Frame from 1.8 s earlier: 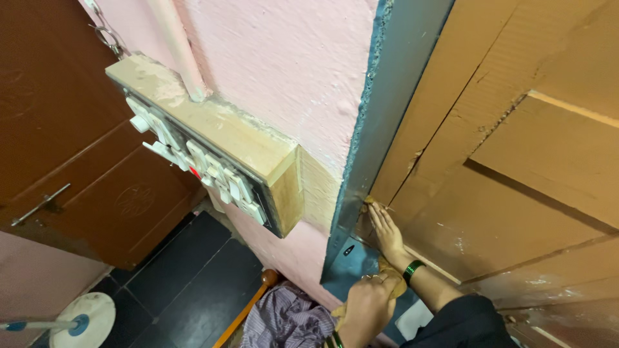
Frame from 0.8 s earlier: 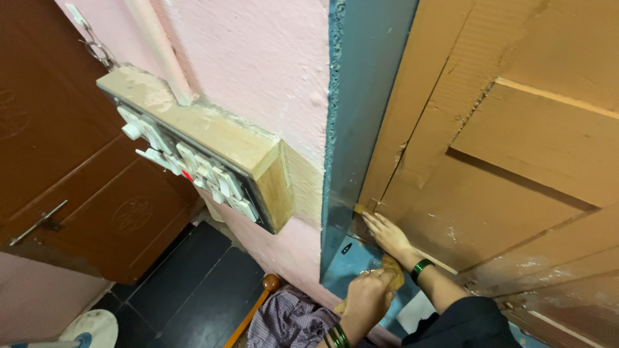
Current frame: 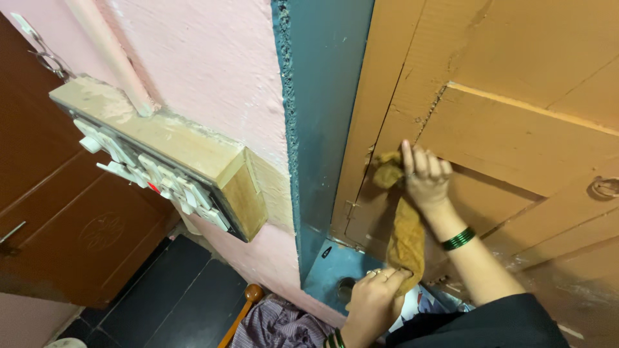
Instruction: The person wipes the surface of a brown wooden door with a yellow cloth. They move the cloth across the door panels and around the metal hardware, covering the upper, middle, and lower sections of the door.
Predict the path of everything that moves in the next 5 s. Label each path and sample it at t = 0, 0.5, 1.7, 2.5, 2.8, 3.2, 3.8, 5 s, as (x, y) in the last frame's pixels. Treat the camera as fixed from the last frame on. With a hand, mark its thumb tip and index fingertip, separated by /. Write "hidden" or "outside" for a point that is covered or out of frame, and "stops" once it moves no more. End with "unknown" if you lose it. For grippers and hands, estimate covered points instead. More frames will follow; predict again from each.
yellow cloth: (406, 237) (395, 270) (385, 242) (443, 245) (469, 255) (457, 267) (493, 263) (454, 258)
left hand: (399, 291)/(409, 273) (387, 288)/(388, 272) (382, 281)/(390, 262) (413, 292)/(425, 274) (432, 304)/(441, 282) (436, 306)/(451, 287) (454, 306)/(472, 287) (433, 303)/(455, 284)
right hand: (417, 158)/(407, 144) (402, 247)/(412, 224) (393, 204)/(395, 193) (469, 192)/(468, 184) (515, 210)/(518, 200) (484, 239)/(492, 239) (533, 218)/(545, 211) (483, 234)/(493, 228)

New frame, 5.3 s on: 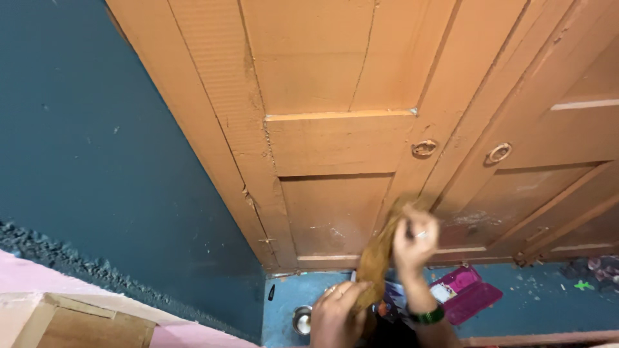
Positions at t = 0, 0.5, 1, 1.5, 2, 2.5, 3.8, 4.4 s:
yellow cloth: (375, 258) (410, 231) (411, 253) (418, 230) (393, 269) (396, 262) (375, 258) (346, 261)
left hand: (359, 306)/(367, 282) (385, 287)/(390, 263) (396, 295)/(402, 276) (397, 300)/(404, 278) (397, 313)/(399, 291) (395, 325)/(399, 302) (383, 328)/(383, 302) (361, 318)/(363, 296)
right hand: (405, 219)/(408, 208) (451, 153)/(455, 128) (429, 207)/(427, 193) (448, 157)/(451, 141) (396, 237)/(394, 231) (407, 200)/(401, 194) (382, 191)/(379, 184) (355, 208)/(379, 195)

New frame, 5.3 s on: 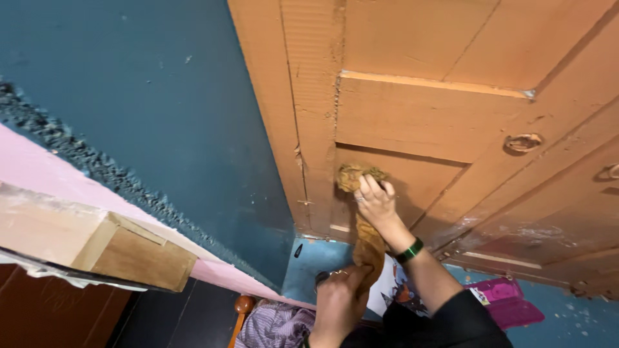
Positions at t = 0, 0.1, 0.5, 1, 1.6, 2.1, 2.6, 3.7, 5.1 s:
yellow cloth: (368, 240) (382, 247) (383, 261) (373, 266) (362, 239) (362, 259) (376, 257) (357, 275) (383, 278)
left hand: (362, 289)/(368, 267) (371, 292)/(378, 270) (380, 300)/(385, 280) (372, 301)/(375, 286) (367, 299)/(370, 276) (371, 303)/(370, 291) (399, 326)/(400, 308) (373, 313)/(372, 305) (394, 322)/(391, 310)
right hand: (359, 189)/(358, 187) (382, 193)/(382, 193) (381, 215)/(382, 206) (355, 227)/(346, 219) (351, 177)/(340, 163) (353, 220)/(346, 207) (368, 204)/(364, 189) (349, 244)/(342, 231) (376, 246)/(364, 235)

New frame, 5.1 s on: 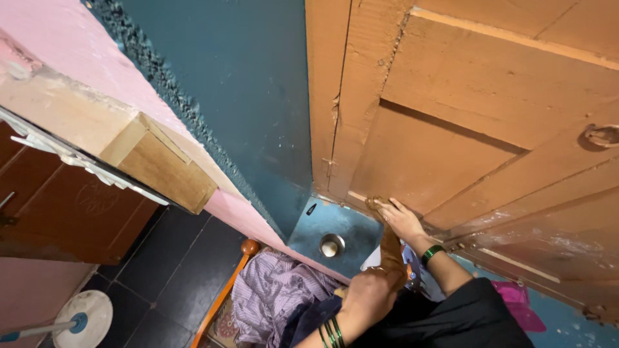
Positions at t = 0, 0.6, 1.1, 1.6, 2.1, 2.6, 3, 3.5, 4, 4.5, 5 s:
yellow cloth: (391, 249) (439, 238) (413, 253) (414, 253) (450, 239) (430, 246) (407, 259) (383, 253) (353, 239) (390, 250) (369, 251)
left hand: (393, 291)/(393, 279) (418, 295)/(425, 281) (407, 291)/(410, 278) (409, 293)/(416, 281) (433, 314)/(445, 293) (427, 311)/(437, 291) (413, 300)/(416, 288) (385, 290)/(389, 275) (374, 272)/(379, 256) (392, 278)/(398, 262) (383, 287)/(382, 275)
right hand: (390, 219)/(380, 205) (463, 185)/(459, 169) (417, 226)/(415, 213) (425, 225)/(425, 217) (488, 182)/(489, 181) (452, 215)/(446, 199) (421, 235)/(419, 222) (395, 216)/(399, 215) (347, 199)/(349, 196) (387, 217)/(389, 214) (373, 205)/(374, 207)

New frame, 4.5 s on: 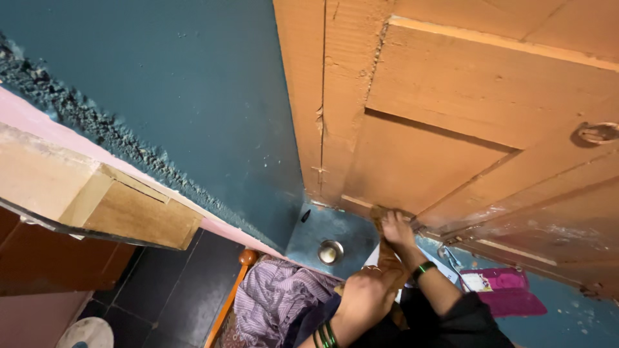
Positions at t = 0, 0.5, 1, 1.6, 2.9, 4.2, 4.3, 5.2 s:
yellow cloth: (389, 256) (368, 260) (360, 253) (375, 256) (365, 247) (323, 234) (318, 236) (311, 215)
left hand: (394, 290)/(399, 273) (386, 301)/(383, 289) (372, 296)/(369, 286) (379, 305)/(375, 290) (376, 302)/(372, 289) (327, 284)/(326, 263) (322, 283)/(320, 263) (320, 285)/(322, 264)
right hand: (382, 220)/(384, 216) (367, 209)/(368, 211) (347, 205)/(348, 202) (389, 220)/(392, 219) (376, 206)/(379, 194) (311, 183)/(301, 169) (313, 184)/(304, 170) (301, 140)/(300, 121)

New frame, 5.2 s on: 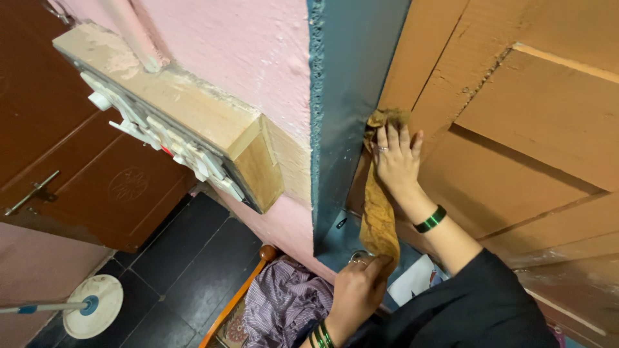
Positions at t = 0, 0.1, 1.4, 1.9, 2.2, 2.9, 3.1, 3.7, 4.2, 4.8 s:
yellow cloth: (378, 213) (376, 216) (368, 243) (390, 247) (388, 240) (387, 226) (392, 229) (385, 259) (366, 254) (427, 275)
left hand: (381, 278)/(387, 258) (377, 278)/(383, 259) (365, 267)/(367, 254) (384, 281)/(389, 266) (393, 284)/(397, 269) (401, 293)/(407, 276) (407, 296)/(413, 279) (386, 292)/(391, 278) (370, 283)/(373, 272) (431, 306)/(439, 293)
right hand: (376, 144)/(381, 126) (377, 155)/(376, 137) (365, 218)/(350, 207) (383, 218)/(374, 203) (393, 209)/(384, 190) (406, 169)/(403, 149) (407, 167)/(404, 149) (380, 225)/(374, 209) (361, 223)/(349, 209) (425, 248)/(420, 234)

